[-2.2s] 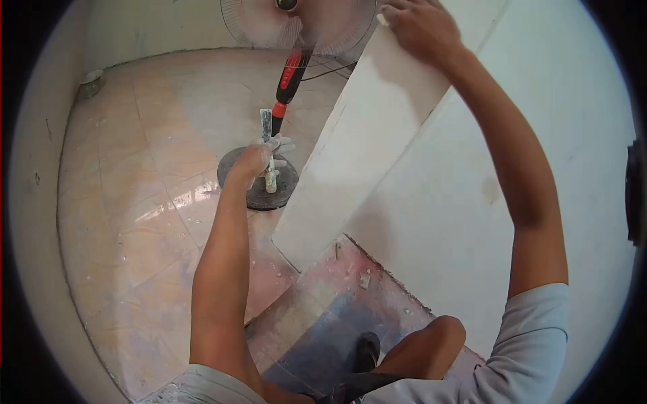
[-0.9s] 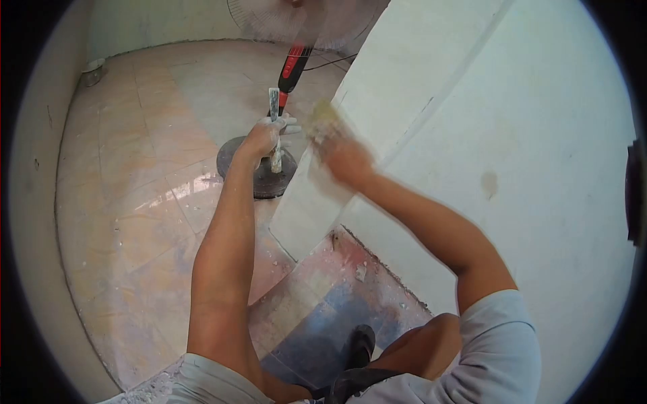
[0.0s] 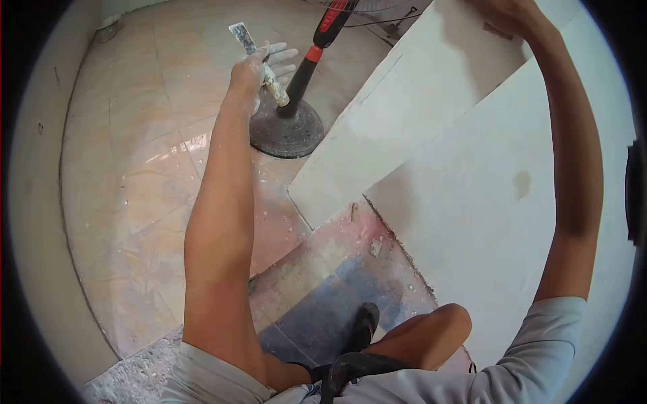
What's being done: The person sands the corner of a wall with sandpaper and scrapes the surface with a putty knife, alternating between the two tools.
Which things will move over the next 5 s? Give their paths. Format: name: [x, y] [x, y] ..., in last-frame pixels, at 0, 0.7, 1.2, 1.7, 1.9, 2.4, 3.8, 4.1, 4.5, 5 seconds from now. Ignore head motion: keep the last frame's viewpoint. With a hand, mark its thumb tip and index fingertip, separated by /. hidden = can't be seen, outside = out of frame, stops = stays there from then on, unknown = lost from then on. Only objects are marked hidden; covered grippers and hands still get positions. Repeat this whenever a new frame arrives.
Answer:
folded sandpaper sheet: [437, 16] [390, 45] [391, 55] [306, 163] [372, 83] [353, 121] outside outside [488, 4] [469, 25]
narrow putty knife: [260, 66] [257, 53] [255, 47] [256, 52] [253, 42] [265, 42] [314, 66] [305, 61] [306, 66] [293, 60]
left hand: [265, 45]/[285, 46] [260, 31]/[283, 31] [260, 17]/[283, 21] [260, 20]/[285, 27] [257, 15]/[282, 20] [270, 16]/[294, 19] [328, 49]/[339, 58] [321, 41]/[335, 51] [319, 49]/[333, 56] [307, 43]/[323, 52]
right hand: [485, 21]/[480, 15] [372, 99]/[371, 85] [376, 100]/[373, 83] [304, 181]/[305, 172] [377, 112]/[359, 86] [342, 154]/[338, 132] [462, 29]/[449, 9] [503, 4]/outside [490, 17]/outside [438, 65]/[427, 29]

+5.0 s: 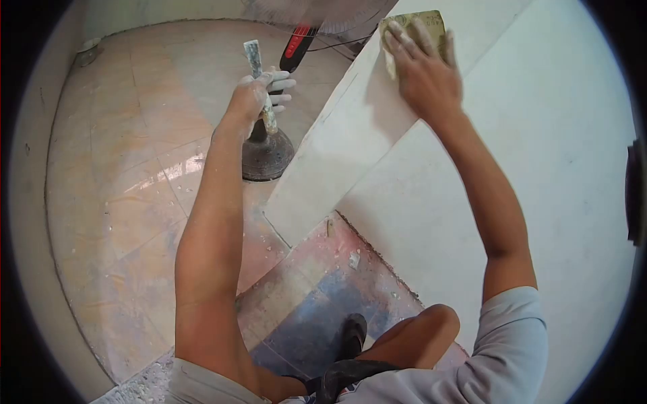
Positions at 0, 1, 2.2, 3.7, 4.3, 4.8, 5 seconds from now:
folded sandpaper sheet: [414, 38] [361, 87] [316, 153] [391, 102] [368, 127] [383, 93] [368, 111]
narrow putty knife: [260, 87] [297, 115] [292, 116] [296, 107] [304, 110] [302, 111] [299, 112]
left hand: [272, 70]/[287, 77] [311, 101]/[316, 113] [309, 106]/[312, 115] [316, 94]/[318, 104] [321, 100]/[321, 111] stops
right hand: [389, 79]/[377, 47] [361, 125]/[344, 101] [322, 179]/[311, 156] [382, 142]/[365, 114] [366, 163]/[353, 140] [365, 142]/[352, 123] [375, 136]/[357, 120]

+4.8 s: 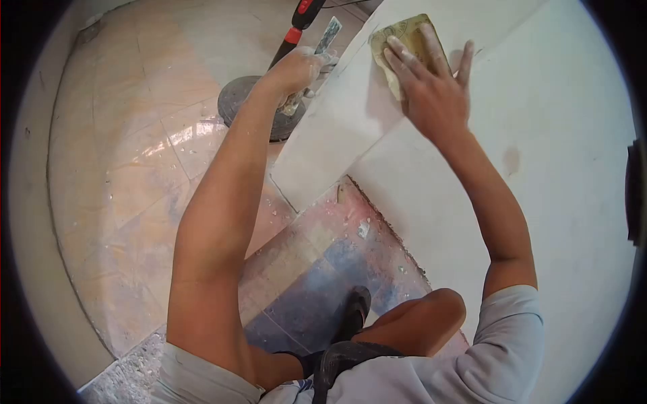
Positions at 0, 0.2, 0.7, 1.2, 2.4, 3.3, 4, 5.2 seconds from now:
folded sandpaper sheet: [406, 48] [389, 67] [364, 130] [339, 110] [434, 42] [460, 48] [383, 115] [483, 18]
left hand: [332, 56]/[333, 63] [332, 58]/[332, 65] [337, 58]/[332, 63] [336, 61]/[329, 75] [340, 51]/[338, 65] [335, 62]/[332, 70] stops
right hand: [384, 101]/[370, 79] [396, 95]/[376, 76] [381, 151]/[360, 133] [351, 138]/[337, 113] [453, 82]/[427, 46] [441, 95]/[429, 66] [397, 148]/[379, 122] [474, 65]/[461, 36]

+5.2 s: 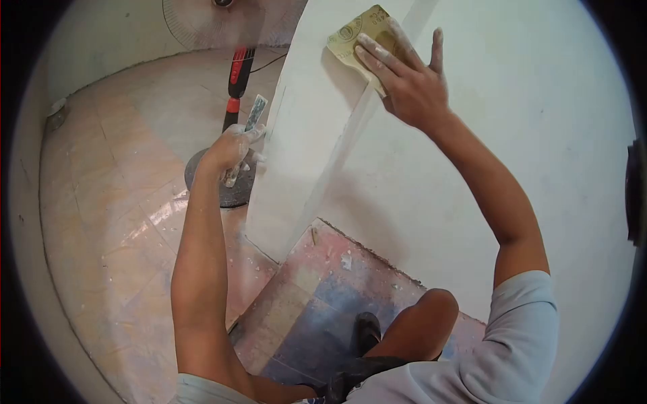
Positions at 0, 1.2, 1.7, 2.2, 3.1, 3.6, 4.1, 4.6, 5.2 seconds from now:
folded sandpaper sheet: [366, 44] outside outside [339, 59] [353, 52] outside [320, 15] [310, 61] outside
narrow putty knife: [245, 139] [242, 139] [238, 138] [236, 138] [243, 135] [219, 124] [222, 124] [216, 121] [221, 122]
left hand: [262, 128]/[263, 139] [259, 124]/[260, 138] [256, 123]/[259, 135] [253, 125]/[258, 132] [262, 124]/[263, 135] [235, 105]/[243, 114] [238, 106]/[247, 115] [230, 100]/[241, 109] [238, 104]/[246, 111]
right hand: [372, 92]/[350, 72] [330, 2]/outside outside [337, 87]/[316, 63] [350, 71]/[331, 47] [375, 8]/outside [320, 43]/[301, 17] [314, 75]/[292, 56] outside

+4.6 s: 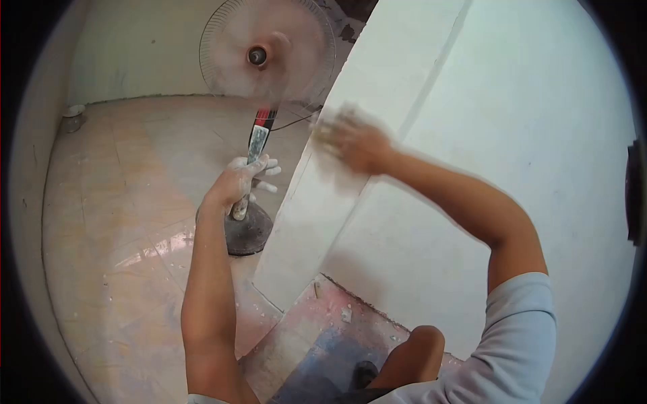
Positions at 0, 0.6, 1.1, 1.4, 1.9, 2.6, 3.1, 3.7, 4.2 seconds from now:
folded sandpaper sheet: [334, 129] [394, 17] [355, 75] [366, 66] [382, 71] [421, 41] [426, 71] [427, 80] [403, 121]
narrow putty knife: [250, 172] [255, 174] stops
left hand: [267, 156]/[272, 165] [274, 160]/[275, 167] [276, 159]/[278, 168] [283, 162]/[283, 171] [275, 157]/[277, 166] [282, 163]/[282, 172] stops
right hand: [336, 142]/[319, 123] [379, 48]/[365, 21] [360, 83]/[343, 66] [371, 77]/[349, 62] [377, 106]/[359, 91] [419, 73]/[401, 54] [423, 99]/[405, 82] [432, 91]/[417, 78] [405, 140]/[390, 128]

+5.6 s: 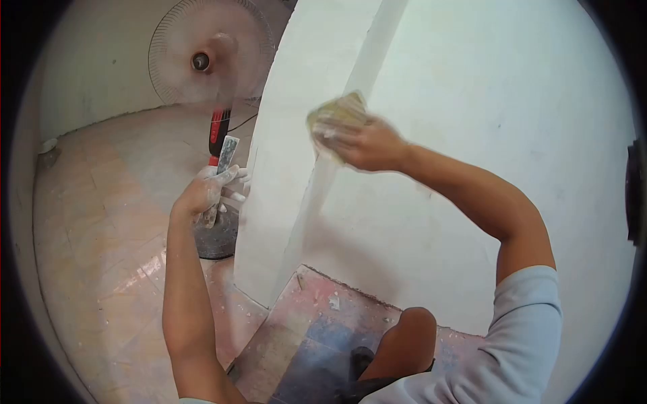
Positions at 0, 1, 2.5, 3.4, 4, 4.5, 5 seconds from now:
folded sandpaper sheet: [338, 123] [319, 66] hidden [275, 201] [303, 177] [273, 184] [271, 117]
narrow putty knife: [219, 181] [216, 181] [212, 180] [211, 180] [283, 240] [296, 234] [418, 101]
left hand: [238, 166]/[241, 175] [232, 165]/[237, 172] [231, 164]/[233, 171] [219, 154]/[236, 167] [273, 209]/[295, 193] [278, 214]/[272, 185] [280, 145]/[260, 114]
right hand: [343, 133]/[328, 125] [310, 93]/[294, 72] [342, 80]/[326, 60] [285, 227]/[276, 218] [330, 182]/[326, 175] [319, 240]/[313, 217] [417, 109]/[414, 102]

